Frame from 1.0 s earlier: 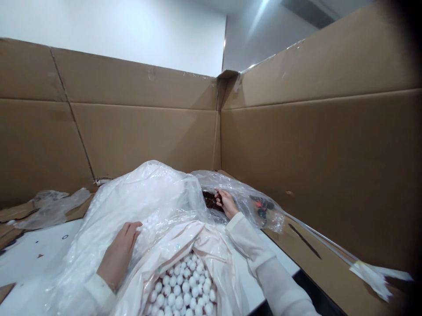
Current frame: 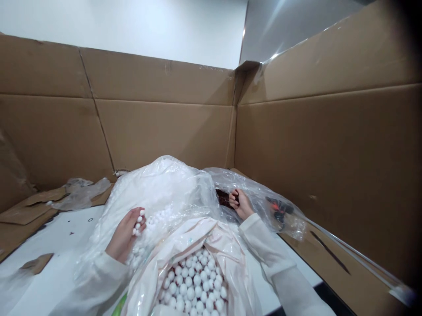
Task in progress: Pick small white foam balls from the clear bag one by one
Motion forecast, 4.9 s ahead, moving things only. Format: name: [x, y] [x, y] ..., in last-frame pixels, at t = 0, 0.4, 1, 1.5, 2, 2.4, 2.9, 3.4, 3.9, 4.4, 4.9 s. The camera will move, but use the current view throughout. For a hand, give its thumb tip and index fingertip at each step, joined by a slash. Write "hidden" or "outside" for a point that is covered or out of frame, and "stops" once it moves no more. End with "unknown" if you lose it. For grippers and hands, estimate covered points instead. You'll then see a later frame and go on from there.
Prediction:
handful of small white foam balls: [138, 223] [144, 231] [163, 193] [155, 189] [150, 190] [148, 191] [135, 177] [185, 205] [155, 180] [154, 199] [159, 197]
handful of small brown berry caps: [236, 198] [227, 201] [193, 199] [184, 198] [185, 195] [185, 195] [188, 188] [202, 178] [199, 179] [185, 194] [184, 195]
left hand: [144, 208]/[145, 212] [149, 213]/[151, 219] [165, 172]/[168, 190] [158, 171]/[162, 186] [149, 173]/[156, 188] [152, 175]/[157, 190] [144, 164]/[145, 176] [194, 200]/[195, 211] [165, 177]/[164, 196] [162, 171]/[167, 203] [163, 170]/[168, 202]
right hand: [234, 188]/[237, 194] [222, 196]/[228, 200] [182, 176]/[192, 194] [170, 184]/[176, 204] [163, 190]/[177, 201] [158, 195]/[176, 202] [180, 166]/[186, 183] [195, 158]/[196, 167] [191, 158]/[186, 166] [177, 170]/[161, 179] [173, 171]/[158, 174]

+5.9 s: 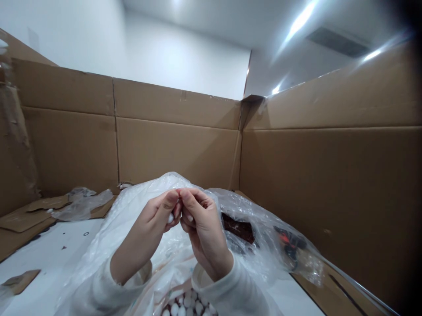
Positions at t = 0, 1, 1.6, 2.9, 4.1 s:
handful of small white foam balls: [170, 217] [178, 219] [168, 207] [158, 199] hidden
handful of small brown berry caps: [199, 209] [205, 198] [199, 200] [183, 211] hidden
left hand: [181, 190]/[177, 218] [194, 215]/[178, 234] [182, 198]/[181, 210] [173, 193]/[167, 196] [171, 184]/[184, 190]
right hand: [184, 190]/[178, 199] [203, 182]/[201, 187] [195, 186]/[195, 190] [181, 191]/[175, 201] [174, 196]/[173, 219]

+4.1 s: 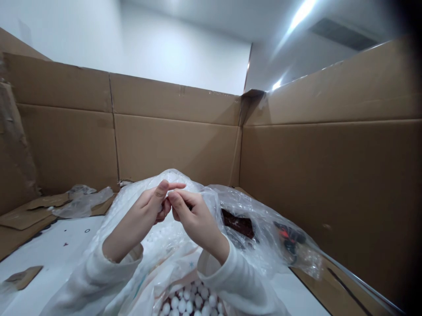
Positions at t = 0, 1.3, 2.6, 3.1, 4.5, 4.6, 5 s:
handful of small white foam balls: hidden [164, 201] hidden hidden [153, 205] [152, 205] [148, 206]
handful of small brown berry caps: hidden hidden hidden [203, 195] [188, 204] [187, 205] hidden
left hand: [170, 180]/[184, 187] [166, 180]/[183, 192] [167, 181]/[184, 185] [187, 195]/[189, 196] [176, 193]/[173, 195] stops
right hand: [173, 193]/[173, 216] [171, 195]/[170, 212] [188, 186]/[181, 196] [202, 174]/[190, 177] [185, 183]/[180, 195] [183, 184]/[182, 196] [180, 186]/[176, 200]

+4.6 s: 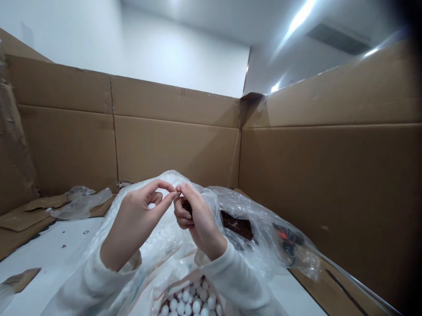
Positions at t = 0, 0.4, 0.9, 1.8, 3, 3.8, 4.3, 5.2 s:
handful of small white foam balls: [152, 206] [148, 207] hidden hidden [160, 205] [164, 201] [172, 197] [173, 199]
left hand: [175, 193]/[172, 197] [177, 194]/[175, 197] [167, 186]/[172, 193] [156, 182]/[174, 192] [160, 191]/[168, 183] [164, 191]/[172, 179] [174, 189]/[176, 176] [174, 189]/[176, 176]
right hand: [183, 185]/[181, 198] [180, 187]/[176, 201] [178, 193]/[176, 202] [168, 213]/[164, 218] [162, 213]/[162, 206] [165, 207]/[169, 200] [173, 203]/[174, 194] [174, 204]/[168, 203]

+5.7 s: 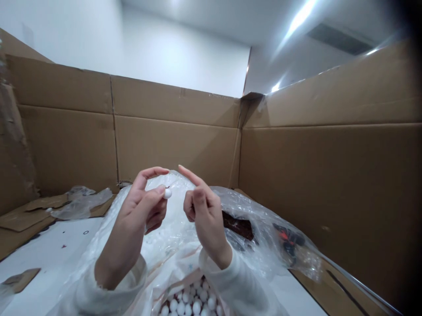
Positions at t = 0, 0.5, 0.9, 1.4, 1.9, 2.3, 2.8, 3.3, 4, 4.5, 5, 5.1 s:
handful of small white foam balls: [167, 193] hidden hidden hidden [153, 203] [153, 212] [151, 225] [149, 224] [151, 228] [153, 232] [155, 239] [151, 234]
handful of small brown berry caps: hidden [206, 194] [192, 205] [188, 212] [190, 203] [192, 204] [195, 206] [194, 206] [190, 213] [196, 212] [209, 204] [212, 202]
left hand: [167, 187]/[170, 177] [187, 201]/[188, 204] [186, 203]/[191, 198] [186, 204]/[187, 204] [177, 189]/[174, 192] [176, 188]/[175, 193] [170, 198]/[175, 187] [170, 194]/[165, 178] [175, 195]/[166, 178] [177, 195]/[168, 177] stops
right hand: [198, 185]/[180, 170] [211, 172]/[185, 170] [200, 177]/[164, 184] [188, 179]/[174, 211] [189, 180]/[178, 194] [183, 185]/[180, 192] [178, 194]/[178, 196] [180, 194]/[179, 196] [178, 202]/[170, 202] [181, 202]/[173, 198] [181, 209]/[168, 206] [179, 208]/[167, 208]

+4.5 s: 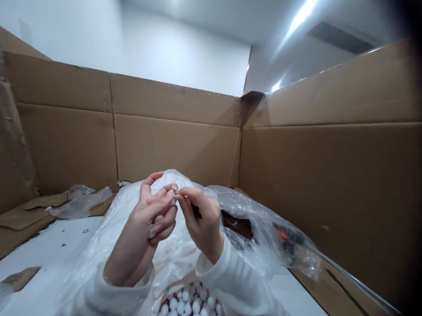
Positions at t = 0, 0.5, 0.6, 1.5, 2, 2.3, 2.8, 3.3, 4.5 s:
handful of small white foam balls: [153, 231] [154, 238] [151, 234] [187, 211] [200, 225] hidden hidden hidden [150, 217]
handful of small brown berry caps: [196, 212] [209, 203] [213, 201] [237, 186] [278, 189] [283, 189] [283, 183] [279, 182] [194, 196]
left hand: [177, 194]/[168, 176] [176, 196]/[169, 176] [177, 195]/[170, 175] [193, 212]/[195, 213] [202, 230]/[200, 230] [206, 251]/[209, 243] [202, 277]/[208, 284] [191, 288]/[188, 301] [172, 196]/[175, 185]
right hand: [180, 201]/[173, 197] [181, 209]/[168, 205] [179, 207]/[167, 207] [249, 163]/[229, 184] [287, 161]/[274, 202] [295, 160]/[290, 188] [284, 169]/[285, 177] [278, 165]/[278, 164] [192, 178]/[189, 188]

